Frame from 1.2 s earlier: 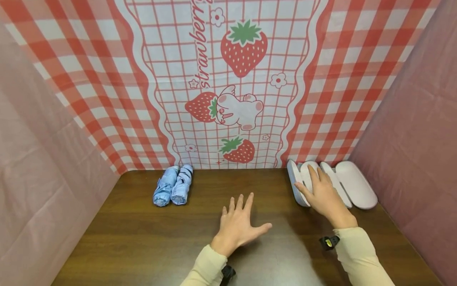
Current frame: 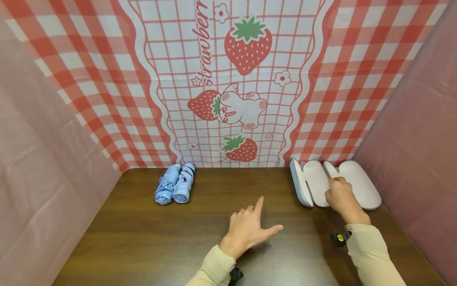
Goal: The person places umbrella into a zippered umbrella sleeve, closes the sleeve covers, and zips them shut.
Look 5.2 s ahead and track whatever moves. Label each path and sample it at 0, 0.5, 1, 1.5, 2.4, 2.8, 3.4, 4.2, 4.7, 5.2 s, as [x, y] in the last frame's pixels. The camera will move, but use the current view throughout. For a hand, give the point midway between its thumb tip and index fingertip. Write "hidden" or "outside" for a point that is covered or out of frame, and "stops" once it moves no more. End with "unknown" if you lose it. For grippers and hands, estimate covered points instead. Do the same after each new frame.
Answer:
light blue zippered umbrella case: [312, 184] [312, 184] [309, 184] [305, 187] [292, 188] [291, 189] [289, 192] [288, 193] [287, 196] [284, 201]
left hand: [275, 210] [274, 210] [274, 211] [274, 209] [272, 198] [277, 196] [281, 197] [279, 201] [277, 202] [273, 204]
right hand: [332, 184] [332, 186] [330, 191] [326, 189] [313, 190] [312, 192] [309, 195] [309, 182] [304, 187] [301, 192]

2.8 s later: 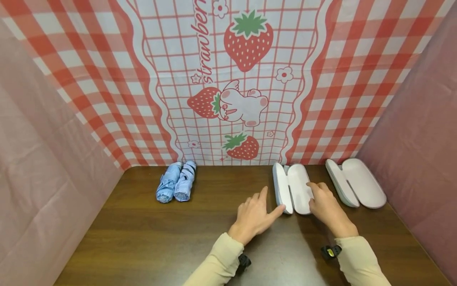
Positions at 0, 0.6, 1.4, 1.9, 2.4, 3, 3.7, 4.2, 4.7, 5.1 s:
light blue zippered umbrella case: [293, 188] [290, 191] [290, 192] [289, 195] [286, 200] [280, 203] [274, 208] [269, 213] [263, 217] [260, 219]
left hand: [279, 195] [283, 196] [280, 200] [279, 201] [274, 204] [271, 210] [265, 206] [255, 204] [246, 207] [243, 208]
right hand: [314, 191] [311, 194] [311, 181] [306, 186] [304, 191] [299, 195] [292, 199] [289, 202] [283, 205] [279, 208]

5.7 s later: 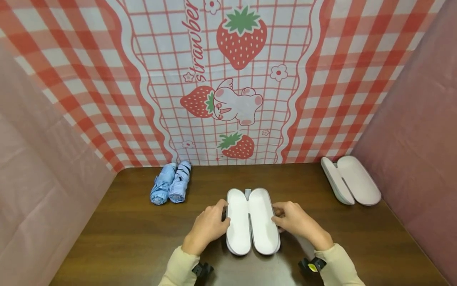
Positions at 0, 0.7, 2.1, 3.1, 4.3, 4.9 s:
folded pale blue umbrella with dark stripes: [180, 182] [180, 182] [180, 182] [182, 181] [187, 184] [192, 187]
left hand: [233, 211] [235, 208] [204, 178] [193, 177] [191, 179] [195, 181]

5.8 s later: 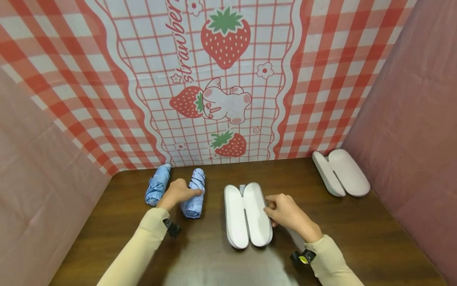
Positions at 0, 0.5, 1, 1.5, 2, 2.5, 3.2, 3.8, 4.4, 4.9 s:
folded pale blue umbrella with dark stripes: [195, 194] [204, 196] [213, 197] [224, 201] [231, 203] [234, 211] [232, 218] [228, 218] stops
left hand: [200, 192] [208, 195] [217, 196] [226, 201] [235, 201] [239, 208] [239, 209] [233, 198] [228, 200] [228, 203]
right hand: [268, 202] [267, 200] [265, 201] [264, 200] [264, 202] [264, 201] [263, 202] [259, 200] stops

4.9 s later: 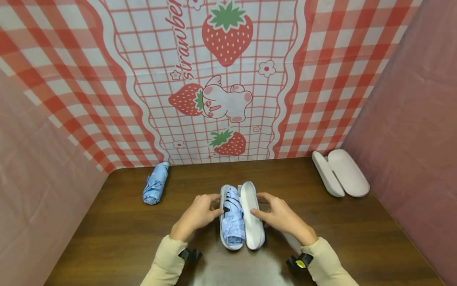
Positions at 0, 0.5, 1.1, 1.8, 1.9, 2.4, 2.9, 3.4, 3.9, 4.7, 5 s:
light blue zippered umbrella case: [242, 216] [238, 215] [234, 215] [232, 215] [232, 215] [233, 215] [233, 216] [232, 216] [229, 217] [230, 216] [228, 211]
left hand: [227, 203] [226, 202] [226, 202] [226, 209] [227, 208] [227, 207] [225, 212] [226, 208] [234, 211] [234, 207] [232, 201]
right hand: [256, 202] [251, 202] [248, 206] [243, 206] [242, 207] [239, 212] [238, 211] [233, 211] [232, 207] [234, 206] [242, 195]

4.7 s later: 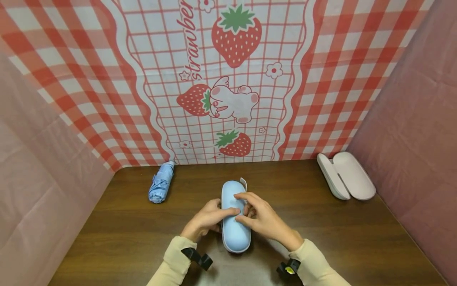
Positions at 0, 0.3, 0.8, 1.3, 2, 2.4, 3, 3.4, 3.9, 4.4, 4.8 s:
light blue zippered umbrella case: [236, 216] [234, 211] stops
left hand: [239, 207] [237, 201] stops
right hand: [239, 206] [248, 195] [249, 189] [249, 194] [250, 196] [251, 198] [252, 201] [253, 203] [252, 205] stops

